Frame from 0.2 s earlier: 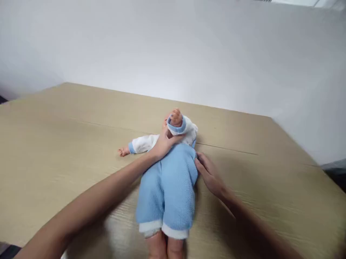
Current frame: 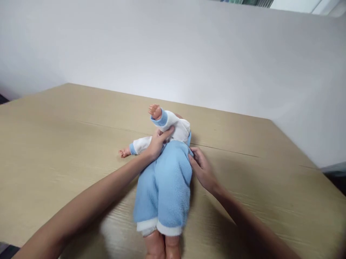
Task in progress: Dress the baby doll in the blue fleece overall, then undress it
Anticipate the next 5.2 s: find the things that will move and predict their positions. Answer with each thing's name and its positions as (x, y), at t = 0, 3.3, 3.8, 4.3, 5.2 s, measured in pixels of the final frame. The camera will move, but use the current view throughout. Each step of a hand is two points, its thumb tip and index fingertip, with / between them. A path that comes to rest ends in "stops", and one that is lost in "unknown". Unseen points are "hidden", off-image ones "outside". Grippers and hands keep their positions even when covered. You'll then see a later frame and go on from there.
baby doll in a white top: (166, 156) hidden hidden (161, 149) (174, 157)
blue fleece overall with elephant bib: (164, 178) hidden hidden (154, 168) (168, 181)
right hand: (187, 154)/(185, 153) (188, 172)/(184, 165) (193, 172)/(192, 167) (196, 169)/(193, 173) (201, 165)/(203, 167)

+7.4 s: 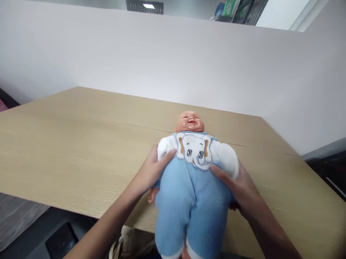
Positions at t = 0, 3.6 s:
baby doll in a white top: (193, 173) outside
blue fleece overall with elephant bib: (192, 196) outside
left hand: (175, 149)/(171, 144) outside
right hand: (209, 164)/(216, 151) (156, 222)/(160, 228)

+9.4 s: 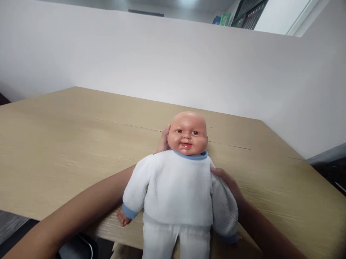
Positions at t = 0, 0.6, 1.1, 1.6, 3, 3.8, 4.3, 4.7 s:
baby doll in a white top: (178, 212) (177, 161) (175, 145) (175, 144) (176, 144) (175, 143) (175, 145) (174, 149)
left hand: (168, 121)/(190, 124) (171, 114)/(183, 114) (171, 111)/(182, 117) (172, 115)/(180, 119) (172, 117)/(177, 120) (173, 116)/(178, 119) (173, 116)/(177, 119) (166, 118)/(169, 118)
right hand: (207, 164)/(202, 174) (201, 160)/(197, 157) (199, 162)/(203, 155) (199, 165)/(204, 156) (199, 164)/(201, 156) (199, 164)/(201, 156) (199, 162)/(200, 156) (203, 169)/(214, 154)

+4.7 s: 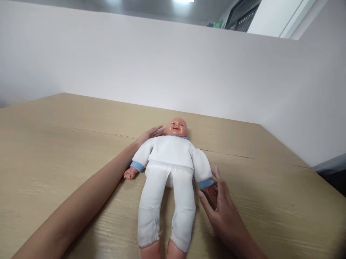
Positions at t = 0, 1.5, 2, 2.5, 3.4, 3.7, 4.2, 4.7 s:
blue fleece overall with elephant bib: hidden outside hidden (190, 220) (182, 223) (183, 217) (195, 193) (189, 195)
left hand: (160, 127)/(164, 126) outside unknown

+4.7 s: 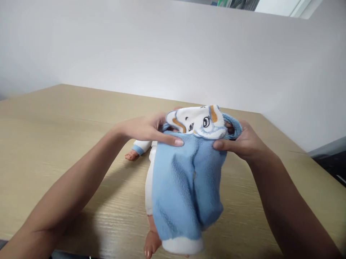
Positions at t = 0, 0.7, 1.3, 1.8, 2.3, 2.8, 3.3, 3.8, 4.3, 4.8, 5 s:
blue fleece overall with elephant bib: (190, 169) (191, 163) (191, 156) (196, 149) (189, 200) (177, 211) (177, 189) (166, 214) (170, 214) (168, 189) (169, 183)
left hand: (180, 146)/(183, 135) (178, 144)/(179, 142) (179, 134)/(176, 136) (177, 168)/(177, 157) (172, 200)/(172, 181) (165, 204)/(163, 201) (163, 185)/(162, 177) (149, 215)/(154, 199) (151, 219)/(153, 198) (145, 185)/(147, 169) (150, 178)/(156, 171)
right hand: (208, 150)/(201, 132) (201, 180)/(185, 163) unknown

